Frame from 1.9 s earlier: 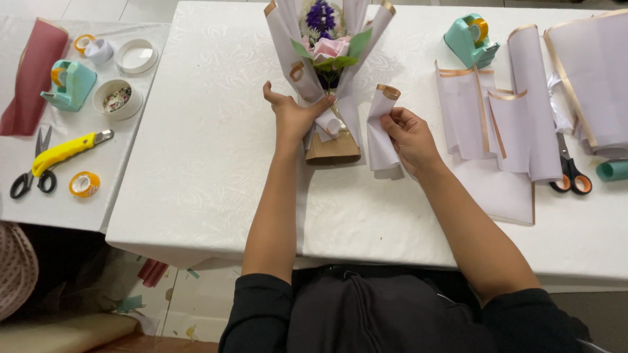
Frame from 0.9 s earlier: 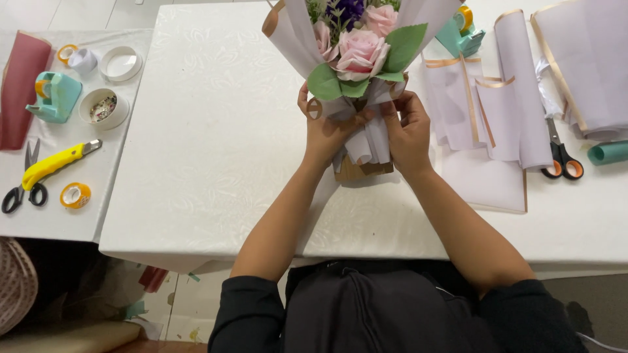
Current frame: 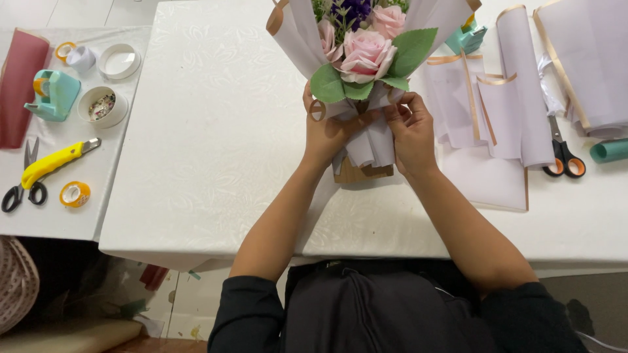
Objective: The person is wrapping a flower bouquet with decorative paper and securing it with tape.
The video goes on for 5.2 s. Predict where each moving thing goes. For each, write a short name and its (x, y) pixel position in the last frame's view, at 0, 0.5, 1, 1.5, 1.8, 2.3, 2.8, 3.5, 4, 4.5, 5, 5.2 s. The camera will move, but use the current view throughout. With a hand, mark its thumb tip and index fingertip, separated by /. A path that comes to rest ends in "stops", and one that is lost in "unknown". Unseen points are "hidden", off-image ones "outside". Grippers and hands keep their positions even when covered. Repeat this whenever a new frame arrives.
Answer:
wrapped flower bouquet: (363, 74) (359, 72) (363, 74) (379, 74) (367, 69) (367, 71) (366, 76) (358, 76) (356, 76) (359, 75) stops
small rolled lilac paper with gold edge: (382, 130) (379, 130) (383, 130) (404, 120) (394, 115) (387, 125) (383, 131) (378, 135) (379, 133) (377, 134) stops
left hand: (376, 113)/(305, 77) (375, 112)/(309, 73) (377, 110)/(311, 80) (372, 131)/(305, 64) (383, 122)/(306, 73) (377, 112)/(320, 80) (377, 112)/(315, 81) (373, 106)/(317, 74) (373, 110)/(319, 79) stops
right hand: (386, 105)/(388, 105) (381, 104)/(384, 105) (388, 99)/(390, 101) (418, 107)/(417, 81) (405, 96)/(407, 96) (395, 100)/(403, 100) (388, 103)/(392, 103) (387, 104)/(392, 103) (389, 103)/(393, 103) (387, 104)/(391, 102) (384, 105)/(395, 103) (382, 108)/(391, 104)

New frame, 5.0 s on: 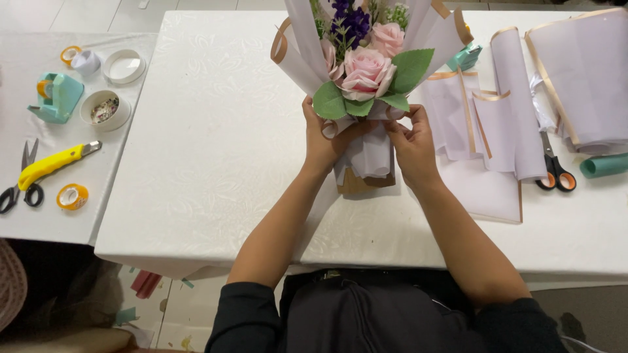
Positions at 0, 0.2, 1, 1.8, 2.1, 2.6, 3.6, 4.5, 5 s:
wrapped flower bouquet: (365, 87) (363, 85) (362, 81) (341, 67) (343, 64) (335, 62) (335, 59) (327, 52) (331, 58)
small rolled lilac paper with gold edge: (376, 146) (374, 146) (374, 142) (360, 131) (363, 127) (359, 123) (358, 118) (358, 111) (361, 117)
left hand: (371, 122)/(319, 87) (372, 121)/(323, 86) (379, 115)/(332, 82) (355, 112)/(333, 79) (370, 96)/(341, 62) (365, 89)/(341, 82) (357, 102)/(349, 89) (354, 78)/(335, 61) (361, 89)/(334, 62)
right hand: (386, 117)/(396, 115) (384, 120)/(392, 116) (381, 119)/(388, 110) (467, 36)/(473, 44) (464, 43)/(473, 49) (473, 31)/(473, 39) (482, 42)/(480, 52) (394, 92)/(392, 96) (372, 97)/(374, 96)

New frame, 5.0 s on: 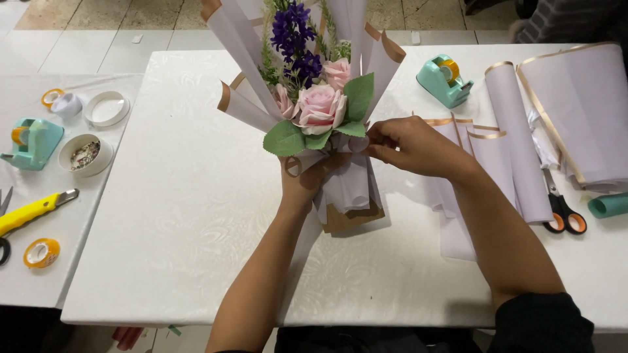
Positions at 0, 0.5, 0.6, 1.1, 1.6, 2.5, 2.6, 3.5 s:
wrapped flower bouquet: (322, 114) (326, 115) (327, 115) (326, 116) (330, 117) (338, 113) (338, 112) (321, 110)
left hand: (356, 146)/(326, 116) (358, 150)/(316, 109) (359, 149)/(319, 113) (359, 143)/(322, 113) (359, 150)/(327, 117) (365, 151)/(331, 119) (365, 152)/(330, 118) (344, 160)/(337, 136)
right hand: (368, 150)/(369, 148) (367, 153)/(373, 152) (368, 151)/(375, 153) (378, 151)/(383, 154) (367, 156)/(379, 157) (373, 156)/(388, 155) (370, 155)/(388, 156) (373, 146)/(382, 151)

